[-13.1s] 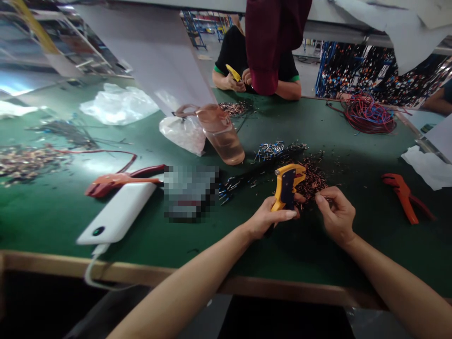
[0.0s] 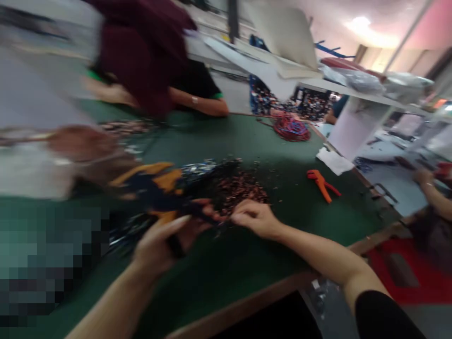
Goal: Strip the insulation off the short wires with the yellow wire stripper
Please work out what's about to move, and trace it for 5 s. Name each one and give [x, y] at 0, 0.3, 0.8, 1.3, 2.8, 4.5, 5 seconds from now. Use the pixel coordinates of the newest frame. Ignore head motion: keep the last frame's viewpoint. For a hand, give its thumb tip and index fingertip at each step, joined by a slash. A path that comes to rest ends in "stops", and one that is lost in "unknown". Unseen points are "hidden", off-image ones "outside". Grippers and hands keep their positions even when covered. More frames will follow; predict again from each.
yellow and navy wire stripper: hidden [191, 205] [216, 212] [232, 218] [232, 220] [228, 210] [224, 214]
short black wire: [230, 218] [256, 199] [261, 207] [256, 212] [253, 220] hidden hidden
right hand: [226, 221]/[231, 226] [253, 200]/[256, 209] [259, 209]/[259, 212] [256, 210]/[254, 218] [250, 224]/[251, 239] unknown

